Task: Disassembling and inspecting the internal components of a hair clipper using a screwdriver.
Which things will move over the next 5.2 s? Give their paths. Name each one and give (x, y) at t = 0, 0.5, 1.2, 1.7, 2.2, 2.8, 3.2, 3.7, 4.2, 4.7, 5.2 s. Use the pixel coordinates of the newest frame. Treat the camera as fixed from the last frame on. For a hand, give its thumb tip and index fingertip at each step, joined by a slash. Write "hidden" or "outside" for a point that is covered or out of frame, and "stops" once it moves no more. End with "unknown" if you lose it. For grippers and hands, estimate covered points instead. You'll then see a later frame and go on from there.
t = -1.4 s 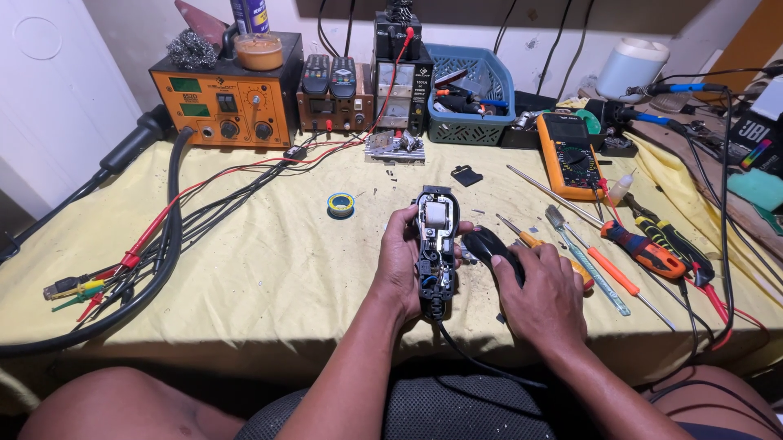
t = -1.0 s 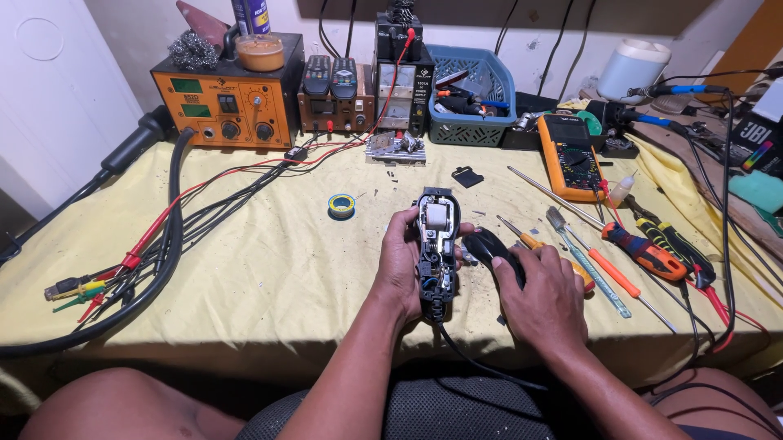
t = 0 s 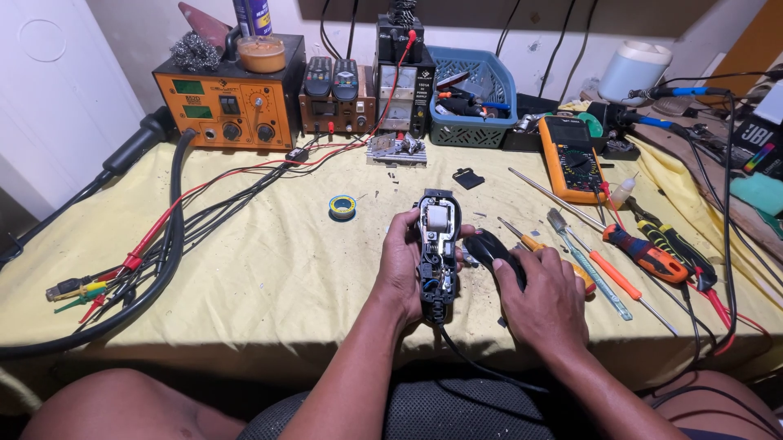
glossy black clipper cover: (498, 258) (498, 257) (499, 260) (494, 225) (481, 230) (487, 233) (505, 233) (500, 239) stops
left hand: (421, 217)/(457, 228) (424, 217)/(457, 226) (419, 208)/(453, 216) (424, 211)/(451, 219) (425, 211)/(445, 218) (413, 208)/(452, 214) (413, 208)/(455, 215) (416, 208)/(456, 215) (414, 210)/(456, 216) (417, 209)/(451, 216) (427, 210)/(448, 221)
right hand: (499, 258)/(513, 254) (498, 258)/(512, 254) (491, 264)/(513, 253) (485, 236)/(499, 233) (473, 239)/(482, 239) (485, 243)/(494, 243) (503, 244)/(516, 240) (498, 250)/(511, 240) stops

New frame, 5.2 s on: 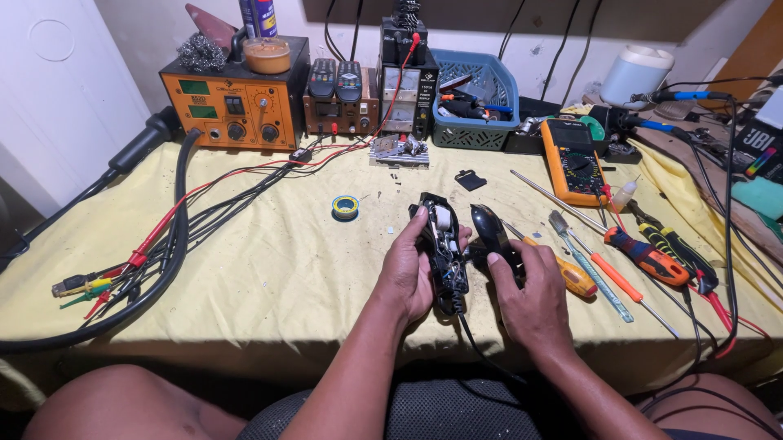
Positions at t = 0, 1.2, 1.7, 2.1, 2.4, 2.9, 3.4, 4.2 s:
glossy black clipper cover: (497, 243) (497, 250) (497, 256) (506, 266) stops
yellow-handled screwdriver: (553, 259) (553, 259) (553, 259) (554, 254) (555, 252) (530, 252) (549, 206) hidden
left hand: (429, 211)/(449, 222) (411, 213)/(450, 222) (418, 211)/(459, 222) (423, 208)/(459, 221) (428, 210)/(455, 223) (416, 209)/(448, 221) (407, 206)/(455, 224) (398, 212)/(450, 225)
right hand: (495, 252)/(509, 241) (488, 259)/(512, 247) (507, 252)/(515, 240) (543, 261)/(549, 242) (553, 258)/(551, 241) (522, 263)/(517, 234) (553, 215)/(546, 209) (512, 266)/(510, 234)

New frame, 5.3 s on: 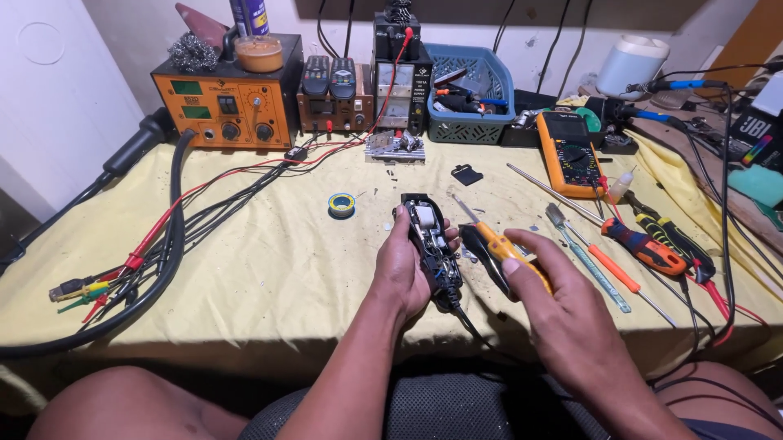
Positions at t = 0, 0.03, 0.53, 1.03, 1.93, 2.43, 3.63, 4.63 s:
black corded hair clipper body: (433, 251) (432, 251) (435, 250) (432, 249) (439, 248) (464, 206) (471, 217) (467, 220)
yellow-handled screwdriver: (503, 248) (508, 245) (546, 236) (547, 251) stops
left hand: (399, 205)/(445, 219) (400, 205)/(447, 221) (410, 203)/(433, 218) (405, 204)/(443, 213) (422, 200)/(448, 214) (506, 200)/(439, 197) (496, 224)/(445, 204) (493, 228)/(439, 210)
right hand: (511, 261)/(501, 236) (516, 257)/(508, 229) (555, 251)/(552, 234) (549, 270)/(555, 240) stops

